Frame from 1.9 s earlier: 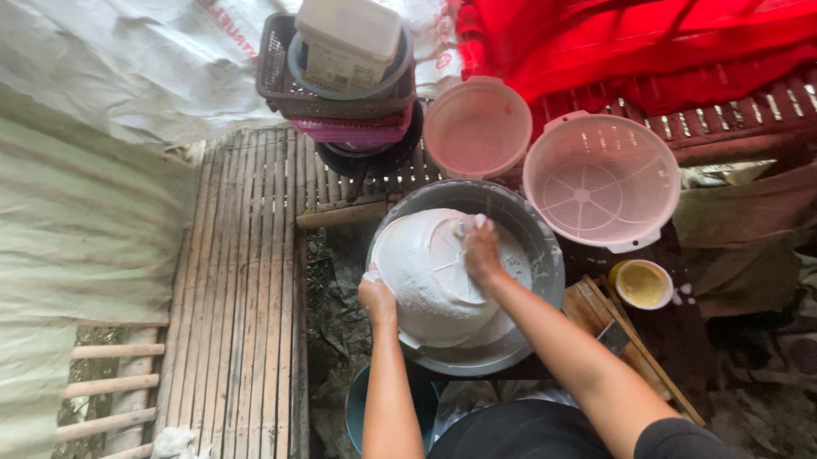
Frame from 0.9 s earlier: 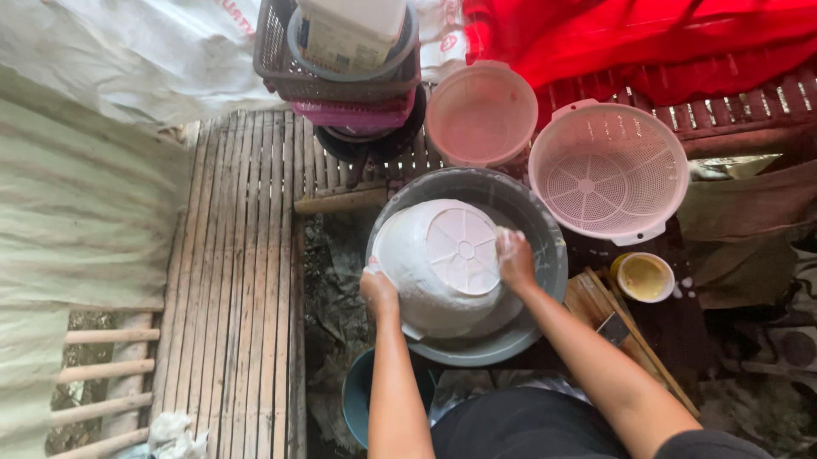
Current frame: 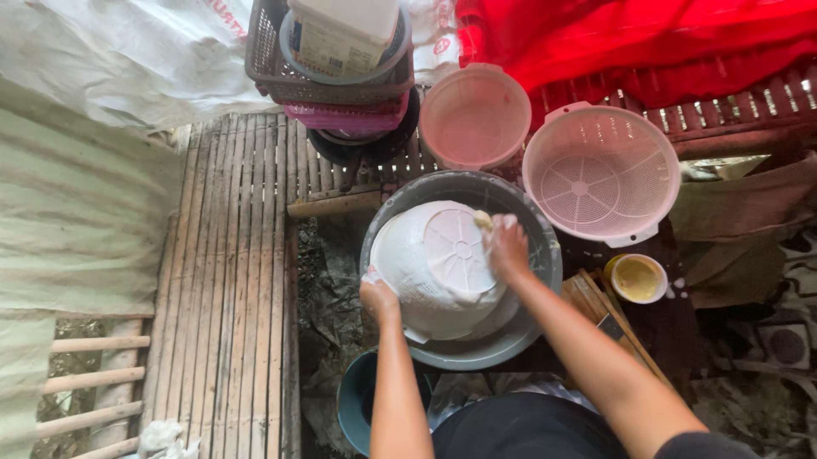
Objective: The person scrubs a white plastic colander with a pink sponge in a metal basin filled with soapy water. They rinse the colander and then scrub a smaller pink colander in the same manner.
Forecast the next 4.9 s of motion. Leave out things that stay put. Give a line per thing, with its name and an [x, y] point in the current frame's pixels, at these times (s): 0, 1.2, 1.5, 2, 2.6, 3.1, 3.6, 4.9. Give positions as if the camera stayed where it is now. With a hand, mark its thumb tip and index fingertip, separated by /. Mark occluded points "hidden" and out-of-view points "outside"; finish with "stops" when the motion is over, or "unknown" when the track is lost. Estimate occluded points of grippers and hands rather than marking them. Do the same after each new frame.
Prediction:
white plastic colander: [435, 269] [432, 279] [432, 278] [430, 278] [434, 280] [416, 256] [403, 260] [423, 279]
yellow sponge: [483, 221] [487, 233] [474, 218] [474, 219] [479, 220] [516, 276] stops
left hand: [371, 264]/[376, 273] [372, 249]/[377, 264] [371, 250]/[377, 260] [370, 254]/[376, 264] [374, 248]/[377, 258] [346, 239]/[354, 247] [338, 242]/[346, 250] [358, 253]/[365, 257]
right hand: [487, 233]/[495, 222] [481, 234]/[484, 227] [465, 222]/[471, 220] [463, 223]/[468, 218] [471, 222]/[470, 215] [461, 277]/[463, 256] [473, 258]/[480, 241] [491, 224]/[491, 209]

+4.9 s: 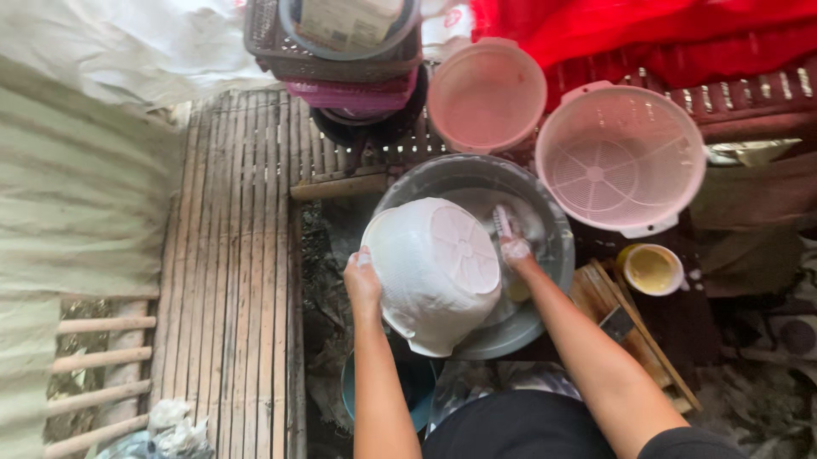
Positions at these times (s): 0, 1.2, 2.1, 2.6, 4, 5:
pink scrub brush: [504, 226] [432, 238] [444, 221] [507, 239] [498, 232] [506, 229]
left hand: [363, 247]/[370, 250] [371, 251]/[374, 262] [373, 252]/[376, 266] [371, 249]/[374, 259] stops
right hand: [501, 217]/[502, 201] [440, 251]/[439, 233] [442, 242]/[449, 227] [500, 255]/[507, 239] [486, 248]/[497, 237] [499, 243]/[505, 229]

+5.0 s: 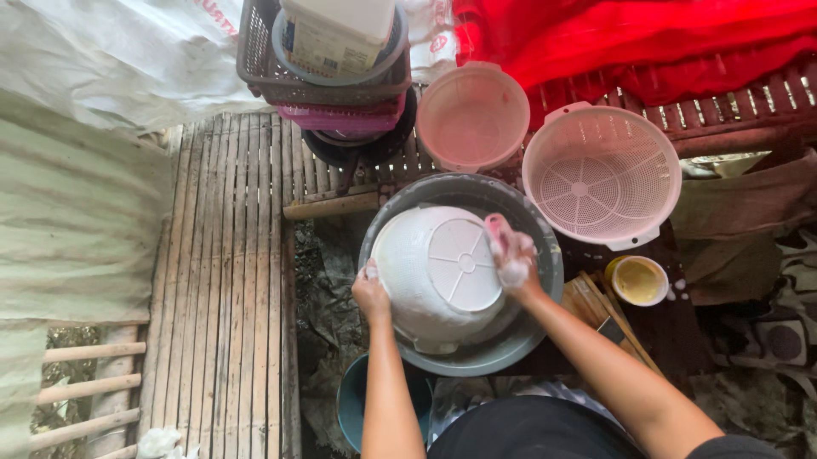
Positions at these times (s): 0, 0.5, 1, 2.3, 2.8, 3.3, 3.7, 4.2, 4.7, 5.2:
white plastic colander: [437, 275] [433, 251] [460, 236] [455, 267] [447, 247] [433, 255] [428, 263] [438, 264] [447, 259] [460, 258]
pink scrub brush: [498, 233] [501, 264] [433, 242] [462, 214] [477, 182] [474, 190] [477, 198] [476, 204] [484, 201] [439, 245]
left hand: [369, 260]/[374, 265] [378, 270]/[377, 261] [411, 231]/[406, 240] [432, 233]/[424, 238] [402, 241]/[403, 255] [386, 254]/[382, 256] [372, 234]/[374, 247] [380, 251]/[378, 259] [404, 253]/[398, 252] [405, 246]/[404, 258]
right hand: [492, 248]/[497, 233] [485, 268]/[486, 253] [459, 253]/[455, 235] [461, 234]/[461, 217] [471, 202]/[472, 188] [470, 204]/[469, 191] [469, 212]/[481, 201] [473, 216]/[475, 208] [480, 229]/[477, 217] [458, 249]/[456, 250]

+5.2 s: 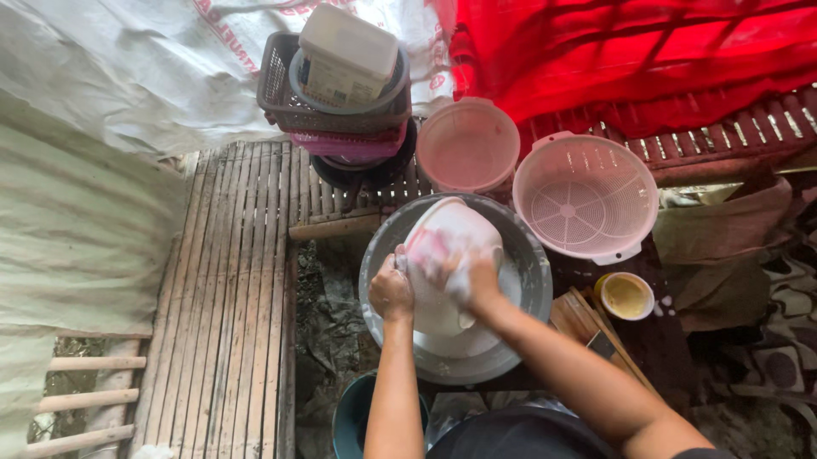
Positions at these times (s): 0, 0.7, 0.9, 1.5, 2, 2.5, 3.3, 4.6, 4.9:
white plastic colander: [451, 261] [448, 280] [439, 279] [426, 273] [424, 269] [429, 269] [423, 268] [425, 261] [436, 269]
pink scrub brush: [431, 249] [460, 210] [444, 219] [458, 225] [439, 237] [462, 213] [495, 273] [451, 207] [432, 199]
left hand: [400, 249]/[400, 262] [409, 244]/[406, 255] [408, 247]/[396, 256] [378, 282]/[378, 280] [373, 261]/[373, 269] [375, 265]/[377, 276] [363, 285]/[363, 271] [385, 250]/[382, 252] [387, 248]/[390, 249]
right hand: [449, 252]/[447, 254] [458, 224]/[464, 224] [449, 243]/[458, 245] [454, 248]/[456, 246] [435, 256]/[435, 242] [455, 245]/[449, 222] [486, 266]/[486, 266] [445, 234]/[452, 234] [421, 220]/[423, 205]

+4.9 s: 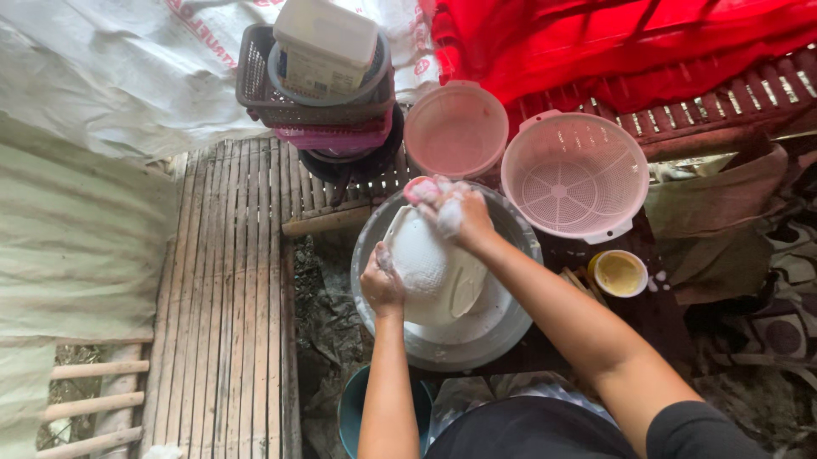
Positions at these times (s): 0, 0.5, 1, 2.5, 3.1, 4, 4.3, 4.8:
pink scrub brush: [423, 193] [443, 188] [432, 240] [490, 265] [434, 201] [419, 251] [488, 226] [486, 231]
left hand: [380, 245]/[384, 245] [391, 247]/[383, 244] [377, 256]/[373, 263] [369, 266]/[369, 253] [385, 239]/[390, 247] [384, 246]/[386, 263] [365, 272]/[363, 268] [360, 266]/[367, 278]
right hand: [413, 214]/[414, 198] [432, 202]/[439, 183] [433, 260]/[433, 230] [472, 260]/[470, 251] [432, 227]/[440, 217] [452, 248]/[451, 237] [485, 237]/[479, 213] [476, 244]/[480, 224]

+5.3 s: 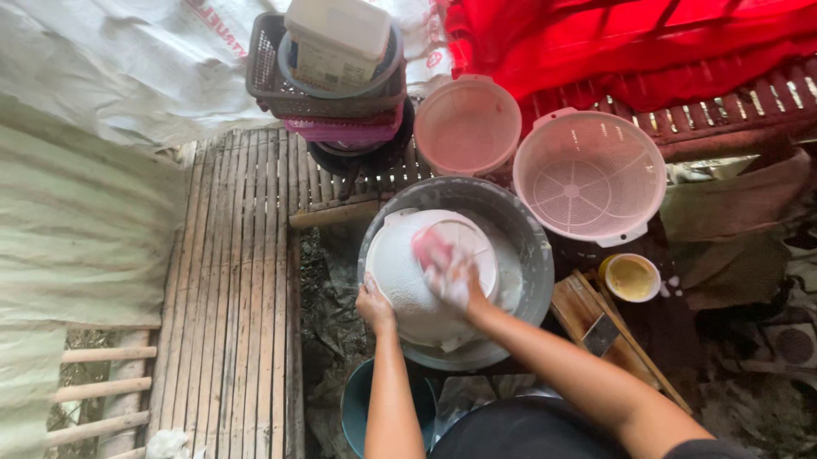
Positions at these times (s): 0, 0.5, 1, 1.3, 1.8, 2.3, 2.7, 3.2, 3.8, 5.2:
white plastic colander: [429, 277] [428, 276] [448, 266] [428, 281] [428, 245] [430, 238] [430, 236] [435, 239] [438, 242] [423, 237]
pink scrub brush: [433, 249] [444, 271] [541, 208] [471, 266] [430, 294] [435, 288] [439, 283] [445, 274] [453, 263] hidden
left hand: [365, 274]/[370, 280] [365, 274]/[372, 282] [443, 270]/[423, 273] [422, 295]/[400, 265] [392, 276]/[387, 240] [399, 266]/[404, 230] [399, 260]/[405, 225] [401, 260]/[408, 227] [427, 311]/[397, 289] [401, 253]/[407, 221]
right hand: [439, 261]/[439, 241] [451, 284]/[452, 265] [537, 210]/[536, 197] [474, 275]/[477, 254] [437, 304]/[426, 294] [426, 304]/[423, 291] [444, 296]/[432, 287] [424, 305]/[421, 296] [457, 277]/[443, 260] [415, 311]/[415, 305]

